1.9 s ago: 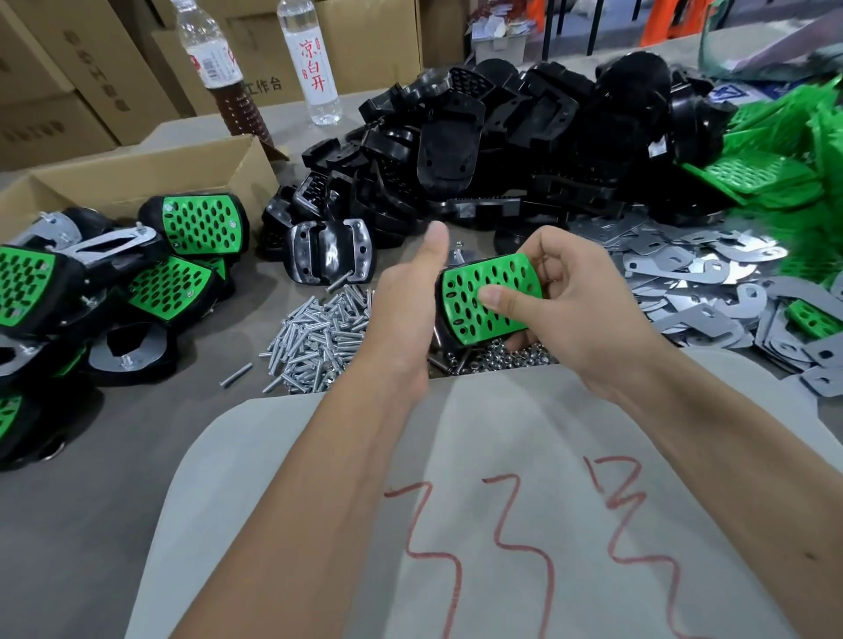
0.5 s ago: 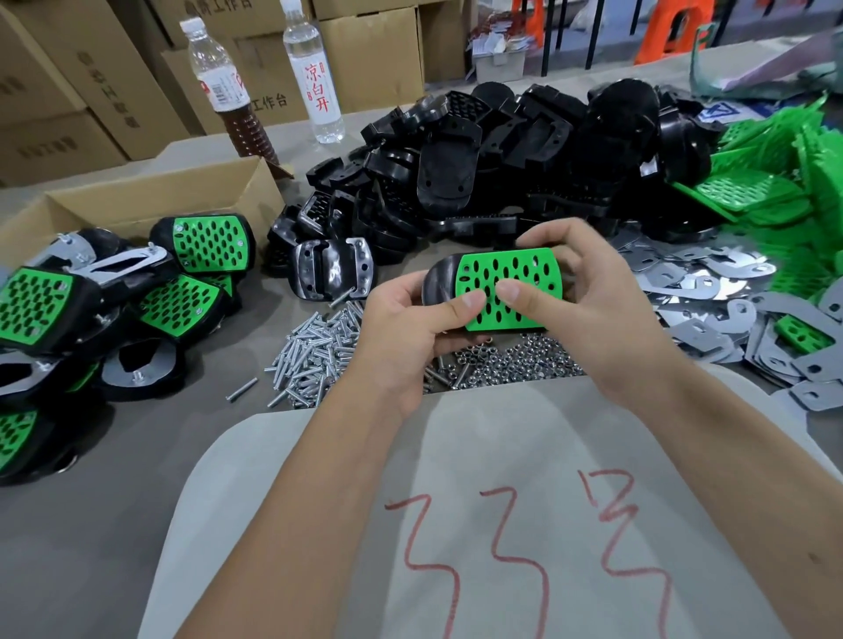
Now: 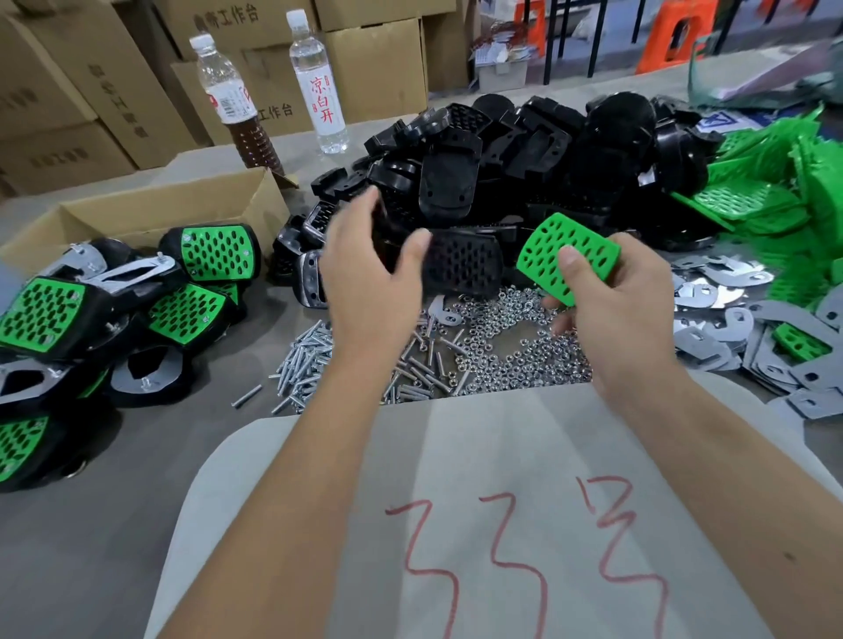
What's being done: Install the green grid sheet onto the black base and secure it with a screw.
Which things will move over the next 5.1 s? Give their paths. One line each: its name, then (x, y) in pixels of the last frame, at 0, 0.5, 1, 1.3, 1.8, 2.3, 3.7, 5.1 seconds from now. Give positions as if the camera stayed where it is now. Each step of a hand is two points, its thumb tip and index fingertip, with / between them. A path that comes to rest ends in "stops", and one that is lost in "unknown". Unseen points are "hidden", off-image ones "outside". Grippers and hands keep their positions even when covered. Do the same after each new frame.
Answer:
black plastic base: (314, 279) (335, 228) (516, 295) (515, 291) (528, 279) (478, 282) (492, 277) (508, 285)
green grid sheet: (568, 258) (562, 262) (509, 252) (567, 312) (619, 231) (558, 235) (536, 254) (517, 288)
left hand: (411, 234)/(376, 198) (338, 254)/(328, 233) (440, 248)/(462, 275) (441, 239)/(487, 271) (503, 317)/(481, 277) (473, 279)/(472, 265) (466, 257)/(516, 257) (493, 299)/(495, 281)
right hand: (567, 250)/(572, 271) (565, 252)/(572, 266) (530, 252)/(512, 288) (539, 251)/(511, 288) (624, 235)/(630, 191) (569, 237)/(574, 234) (546, 240)/(539, 231) (509, 280)/(507, 273)

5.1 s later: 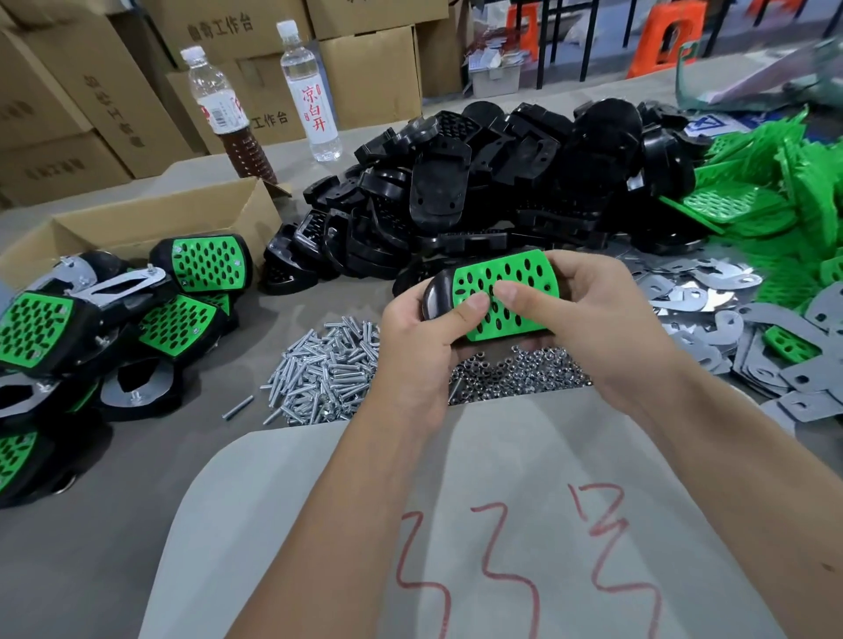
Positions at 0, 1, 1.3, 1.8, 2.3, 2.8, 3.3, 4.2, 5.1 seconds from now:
black plastic base: (490, 296) (480, 305) (479, 305) (480, 338) (476, 324) (484, 320) (484, 321) (486, 307) (485, 300)
green grid sheet: (506, 295) (490, 301) (485, 303) (489, 333) (482, 314) (485, 309) (487, 311) (487, 296) (486, 291)
left hand: (482, 306)/(485, 288) (469, 290)/(484, 285) (466, 290)/(466, 290) (484, 300)/(486, 308) (473, 283)/(473, 295) (484, 310)/(477, 303) (485, 304)/(494, 307) (484, 289)/(491, 289) (489, 291)/(486, 290)
right hand: (497, 288)/(496, 281) (510, 282)/(537, 271) (516, 285)/(498, 279) (503, 305)/(491, 290) (508, 292)/(492, 289) (507, 306)/(492, 283) (506, 310)/(497, 281) (511, 300)/(507, 286) (507, 301)/(515, 268)

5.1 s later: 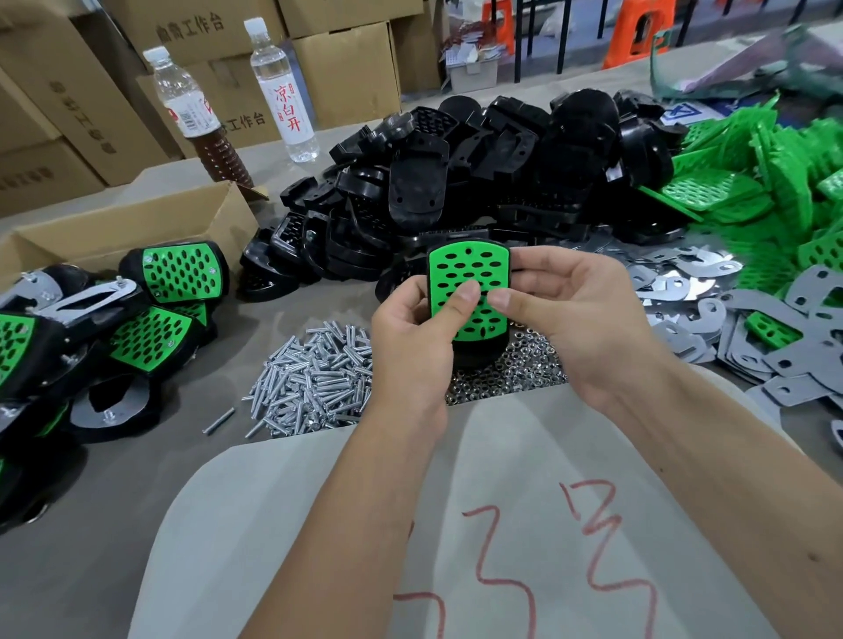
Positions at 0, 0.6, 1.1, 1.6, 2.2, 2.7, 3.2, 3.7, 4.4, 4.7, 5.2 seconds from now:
black plastic base: (469, 299) (486, 331) (498, 301) (506, 316) (515, 297) (511, 292) (509, 303) stops
green grid sheet: (469, 290) (476, 327) (486, 306) (496, 322) (502, 301) (498, 294) (498, 306) (491, 306) stops
left hand: (472, 290)/(469, 289) (485, 283)/(479, 274) (464, 293)/(458, 293) (484, 323)/(469, 311) (488, 329)/(478, 305) (486, 331)/(477, 314) (482, 329)/(489, 315) (456, 292)/(470, 300) (477, 335)/(464, 312) (470, 334)/(460, 309) (471, 334)/(472, 302)
right hand: (491, 299)/(497, 265) (485, 319)/(485, 268) (499, 289)/(496, 283) (493, 312)/(489, 297) (494, 290)/(513, 269) (500, 283)/(506, 267) (506, 287)/(495, 280) (487, 291)/(502, 272) (492, 298)/(495, 283) (492, 325)/(479, 298) (496, 312)/(480, 294)

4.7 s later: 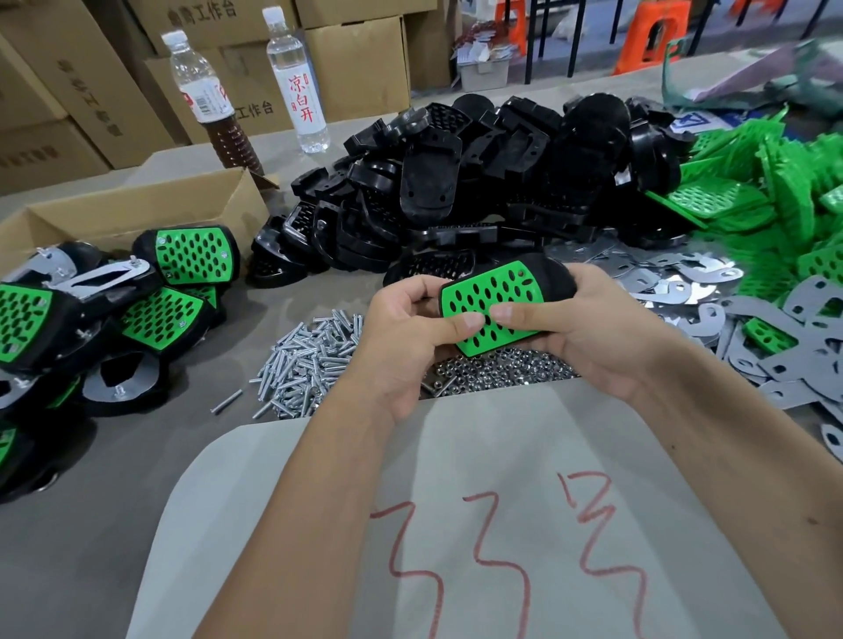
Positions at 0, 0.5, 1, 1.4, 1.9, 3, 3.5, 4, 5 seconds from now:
black plastic base: (506, 303) (509, 299) (491, 283) (430, 271) (528, 269) (485, 279) (453, 278) (451, 276) (469, 307)
green grid sheet: (494, 307) (497, 303) (489, 281) (547, 241) (522, 250) stops
green grid sheet: hidden hidden hidden hidden hidden (523, 258) (545, 245) (521, 253) (516, 268)
left hand: (476, 327)/(467, 302) (478, 326)/(479, 296) (455, 247)/(478, 288) (388, 258)/(406, 273) (502, 255)/(507, 252) (467, 316)/(476, 268) (424, 255)/(453, 255) (438, 260)/(414, 222) (462, 186)/(422, 169)
right hand: (499, 318)/(486, 292) (503, 305)/(488, 287) (465, 308)/(509, 225) (570, 230)/(543, 220) (630, 215)/(622, 226) (537, 259)/(539, 240) (545, 251)/(549, 247) (528, 257)/(541, 213) (520, 274)/(528, 249)

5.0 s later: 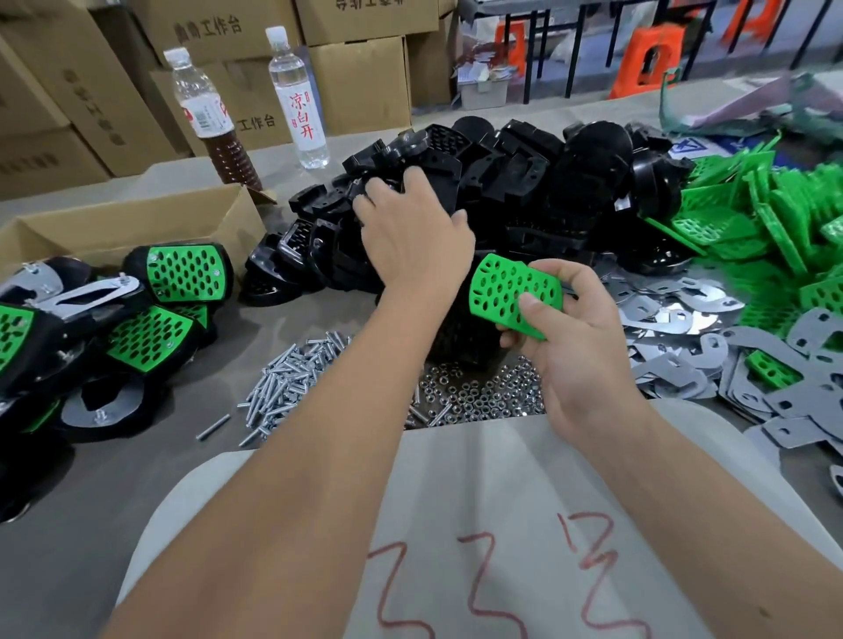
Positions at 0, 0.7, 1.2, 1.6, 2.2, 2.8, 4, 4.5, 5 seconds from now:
black plastic base: (432, 187) (457, 267) (472, 325) (474, 328) (486, 327) (496, 312) (508, 298) (499, 304) (504, 309)
green grid sheet: (515, 295) (559, 251) (485, 313) (489, 318) (502, 322) (516, 315) (517, 310) (505, 313) (513, 319)
left hand: (461, 209)/(421, 191) (416, 226)/(458, 258) (385, 246)/(481, 292) (447, 263)/(485, 310) (492, 315)/(492, 291) (490, 305)/(482, 298) (480, 280)/(481, 289) (458, 265)/(485, 295) (487, 282)/(501, 302)
right hand: (519, 301)/(527, 276) (568, 256)/(597, 233) (495, 308)/(507, 274) (497, 313)/(511, 299) (508, 315)/(507, 298) (509, 313)/(514, 289) (516, 304)/(520, 299) (498, 314)/(510, 300) (504, 314)/(524, 310)

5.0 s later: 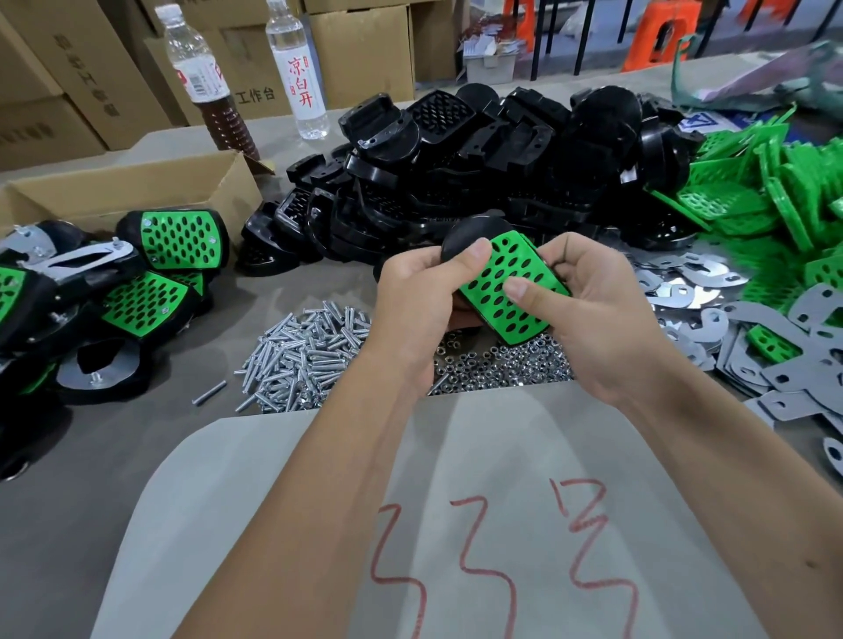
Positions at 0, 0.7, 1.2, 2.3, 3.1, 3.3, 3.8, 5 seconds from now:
black plastic base: (503, 277) (495, 285) (540, 252) (505, 225) (339, 252) (301, 261) (279, 256) (413, 290)
green grid sheet: (512, 287) (506, 297) (544, 267) (507, 233) hidden hidden hidden hidden
silver screw: hidden hidden hidden hidden hidden hidden (351, 308) (493, 270)
left hand: (487, 250)/(501, 270) (481, 250)/(498, 260) (517, 295)/(505, 281) (480, 270)/(478, 266) (327, 228)/(337, 244) (283, 239)/(294, 248) (251, 240)/(261, 240) (411, 232)/(399, 228)
right hand: (504, 282)/(524, 278) (510, 282)/(496, 248) (554, 254)/(552, 234) (531, 267)/(518, 239) (425, 332)/(413, 315) (363, 334)/(361, 318) (362, 308)/(366, 306) (508, 259)/(501, 270)

